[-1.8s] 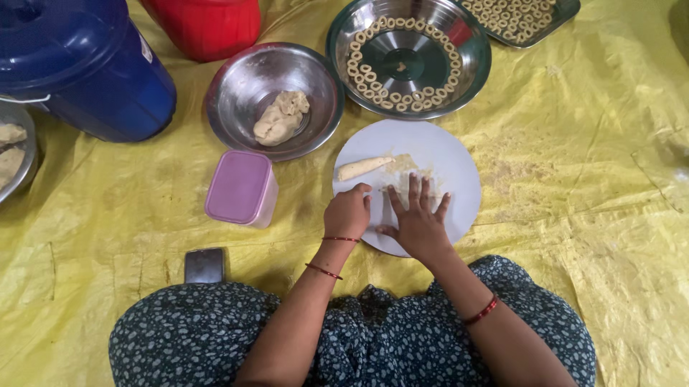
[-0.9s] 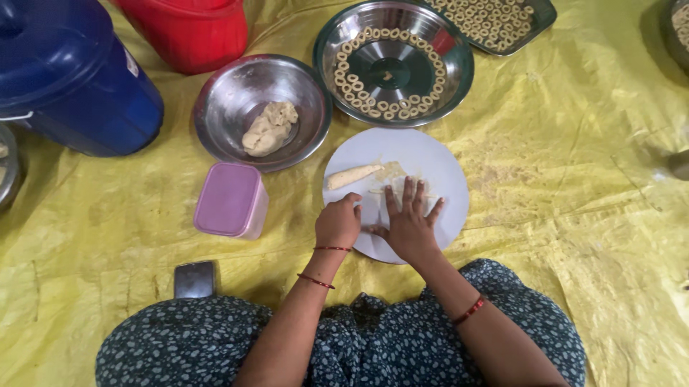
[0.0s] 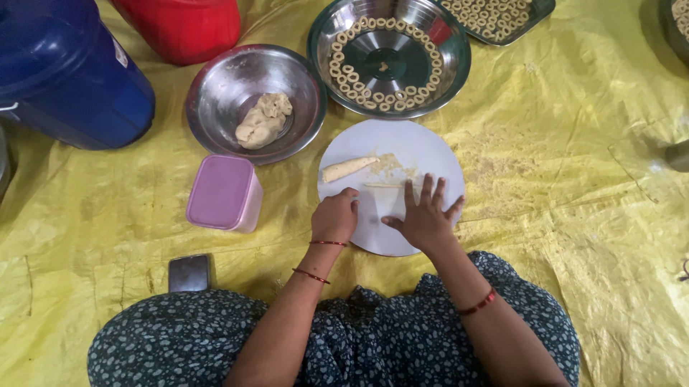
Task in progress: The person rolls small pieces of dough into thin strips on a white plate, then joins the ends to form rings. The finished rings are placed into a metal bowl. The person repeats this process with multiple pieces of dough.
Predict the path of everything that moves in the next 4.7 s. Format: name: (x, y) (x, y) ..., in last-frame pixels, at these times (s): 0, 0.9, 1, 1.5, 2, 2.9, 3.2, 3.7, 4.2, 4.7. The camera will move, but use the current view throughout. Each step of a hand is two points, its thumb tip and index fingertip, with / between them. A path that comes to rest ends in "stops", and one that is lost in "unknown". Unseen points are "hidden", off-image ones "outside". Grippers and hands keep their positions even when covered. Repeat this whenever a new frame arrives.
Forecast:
right hand: (382, 218)/(409, 181) (389, 220)/(416, 185) (393, 223)/(419, 190) (397, 222)/(423, 188) (403, 213)/(431, 177) (385, 215)/(409, 175) (381, 226)/(404, 189) (373, 225)/(389, 187) (367, 230)/(375, 187) (365, 224)/(377, 183)

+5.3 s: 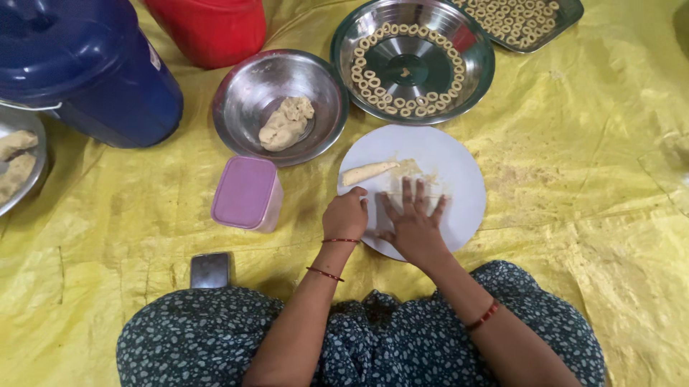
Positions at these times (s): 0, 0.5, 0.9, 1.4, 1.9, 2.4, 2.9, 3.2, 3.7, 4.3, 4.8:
thin dough strip for a ring: (409, 195) (404, 192) (415, 190) (422, 187) (400, 199) (401, 199) (405, 187) (403, 191) (405, 189) (408, 190) (411, 196)
left hand: (366, 199)/(364, 193) (366, 201)/(364, 194) (366, 203)/(366, 197) (397, 212)/(404, 212) (381, 192)/(384, 188) (387, 194)/(389, 190) (387, 191)/(389, 180) (390, 199)/(398, 199) (389, 189)/(393, 191) (400, 180)/(403, 184) (405, 186)/(407, 192)
right hand: (378, 235)/(384, 195) (383, 229)/(406, 189) (436, 197)/(440, 176) (437, 190)/(442, 188) (413, 203)/(414, 196) (409, 211)/(408, 197) (417, 190)/(411, 180) (413, 187)/(408, 180) (414, 192)/(414, 180) (417, 191)/(412, 183) (417, 194)/(417, 173)

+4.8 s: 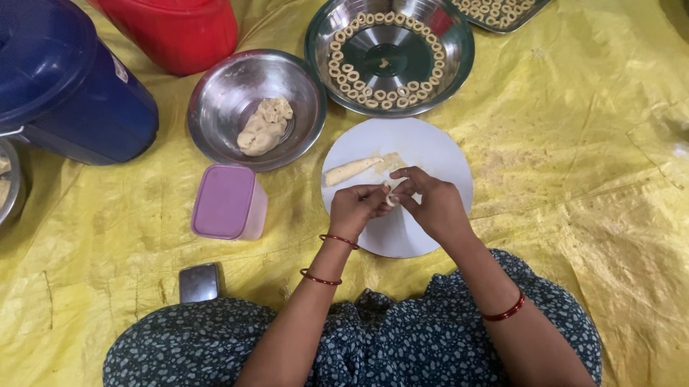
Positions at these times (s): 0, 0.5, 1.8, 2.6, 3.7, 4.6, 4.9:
thin dough strip for a ring: (391, 198) (390, 203) (399, 204) (381, 185) (352, 52) stops
left hand: (385, 188)/(388, 193) (385, 196)/(372, 185) (390, 204)/(388, 188) (366, 185)/(370, 178) (359, 177)/(362, 171) (355, 171)/(359, 166) (354, 171)/(358, 167)
right hand: (396, 196)/(393, 174) (396, 195)/(393, 180) (408, 198)/(393, 183) (394, 187)/(392, 181) (366, 57)/(367, 59) (369, 65)/(368, 61) (369, 68)/(367, 63)

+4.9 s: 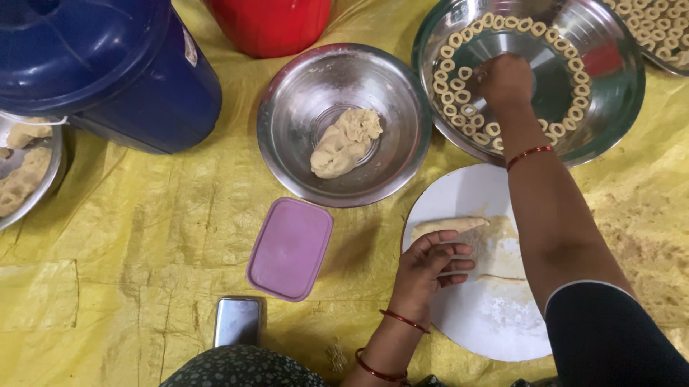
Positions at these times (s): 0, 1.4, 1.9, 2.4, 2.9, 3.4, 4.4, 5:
thin dough strip for a ring: (502, 277) (493, 282) (469, 273) (478, 275) (479, 274) (479, 284) (493, 318) (497, 326)
left hand: (449, 249)/(453, 238) (480, 277)/(489, 281) (459, 261)/(460, 249) (476, 277)/(468, 249) (471, 270)/(474, 252) (467, 265)/(471, 259) (494, 321)/(492, 278) (498, 327)/(501, 290)
right hand: (478, 80)/(477, 72) (509, 302)/(514, 293) (503, 298)/(498, 278) (502, 284)/(499, 267) (495, 292)/(495, 270) (489, 302)/(497, 285) (503, 309)/(491, 286) (516, 300)/(503, 274)

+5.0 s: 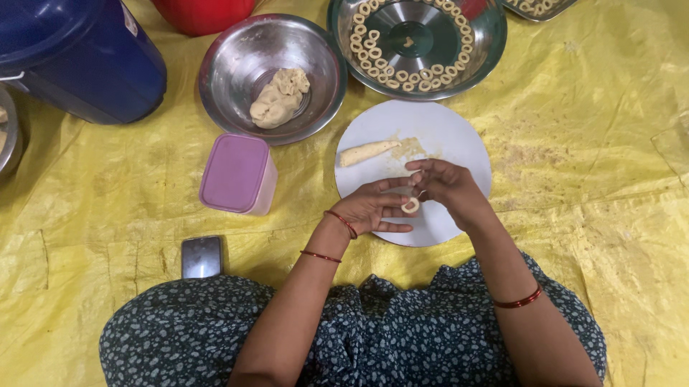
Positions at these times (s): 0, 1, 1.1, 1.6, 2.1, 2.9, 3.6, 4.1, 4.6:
thin dough strip for a ring: (410, 205) (404, 190) (403, 192) (402, 190) (404, 185) (406, 196) (407, 193) (401, 189) (434, 138)
left hand: (407, 199)/(413, 183) (391, 177)/(398, 173) (389, 173)/(399, 175) (397, 182)/(397, 170) (393, 175)/(400, 167) (403, 191)/(399, 169) (403, 191)/(404, 174) (399, 184)/(401, 177) (388, 166)/(391, 161)
right hand: (421, 183)/(411, 169) (411, 190)/(415, 179) (411, 190)/(413, 181) (409, 192)/(410, 179) (415, 184)/(410, 169) (414, 190)/(413, 175) (425, 178)/(424, 168) (412, 186)/(408, 177) (444, 139)/(443, 132)

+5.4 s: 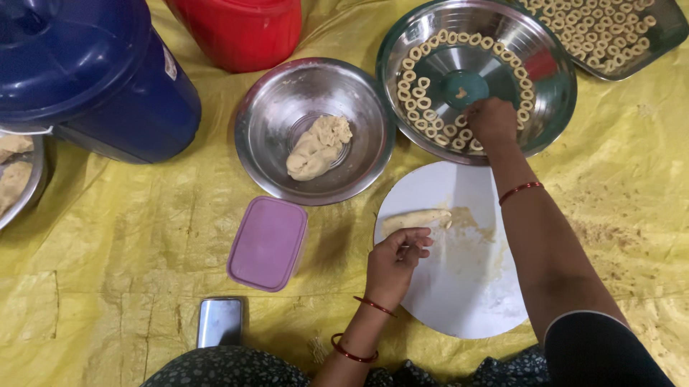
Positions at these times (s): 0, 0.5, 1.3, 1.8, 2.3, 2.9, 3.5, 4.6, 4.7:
small dough piece: hidden hidden hidden (451, 224) (503, 266) hidden hidden (467, 284) hidden
left hand: (419, 243)/(427, 234) (411, 245)/(421, 233) (406, 247)/(407, 228) (416, 263)/(409, 218) (416, 265)/(406, 216) (416, 268)/(406, 218) (416, 270)/(405, 221) (405, 253)/(424, 233) (405, 253)/(424, 235)
right hand: (468, 115)/(468, 111) (477, 117)/(471, 107) (459, 228)/(463, 223) (440, 230)/(443, 217) (511, 277)/(512, 268) (443, 301)/(489, 265) (481, 243)/(544, 231) (466, 276)/(474, 245) (433, 302)/(471, 261)

